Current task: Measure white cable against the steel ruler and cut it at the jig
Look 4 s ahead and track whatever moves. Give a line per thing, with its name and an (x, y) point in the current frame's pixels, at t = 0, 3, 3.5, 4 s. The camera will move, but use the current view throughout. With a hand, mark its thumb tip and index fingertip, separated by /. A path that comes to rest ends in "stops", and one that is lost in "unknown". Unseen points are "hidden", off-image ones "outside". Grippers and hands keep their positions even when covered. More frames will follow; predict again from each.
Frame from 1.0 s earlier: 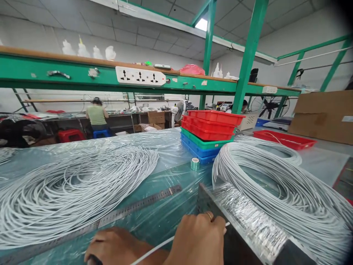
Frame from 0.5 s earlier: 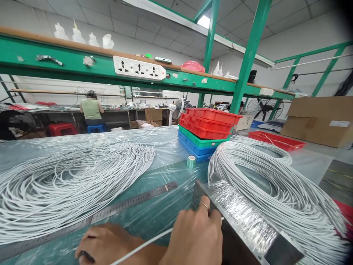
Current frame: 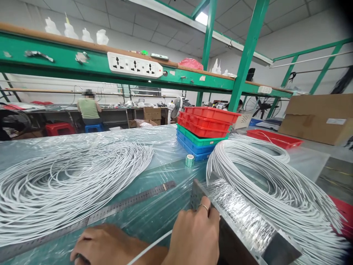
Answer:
single white cable: (154, 244) (168, 252) (171, 250) (165, 252)
left hand: (207, 223)/(209, 223) (215, 223)/(218, 223) (216, 226)/(216, 220) (216, 230)/(218, 226)
right hand: outside/(68, 262) outside/(70, 263) outside/(73, 264) outside

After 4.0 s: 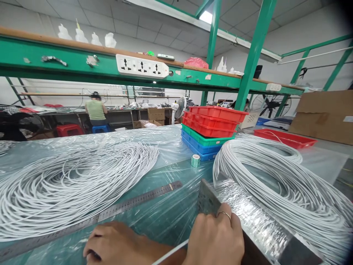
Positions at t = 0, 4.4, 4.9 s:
single white cable: (173, 252) hidden (162, 246)

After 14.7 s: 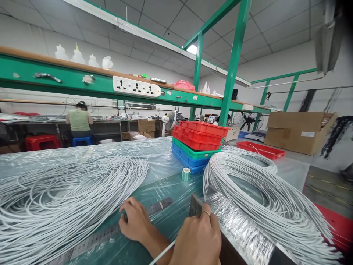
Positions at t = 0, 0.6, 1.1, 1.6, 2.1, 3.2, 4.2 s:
single white cable: (163, 252) (166, 257) (166, 259) (165, 261) (165, 262) (168, 264) (168, 262)
left hand: (208, 247)/(211, 227) (214, 243)/(214, 228) (215, 247)/(214, 228) (214, 248)/(214, 228) (216, 250)/(215, 227) (214, 253)/(214, 227) (213, 248)/(214, 232)
right hand: (122, 218)/(119, 214) (122, 218)/(119, 214) (122, 219)/(119, 216) (121, 220)/(118, 216) (122, 220)/(118, 216) (122, 220)/(119, 219) (122, 221)/(120, 222)

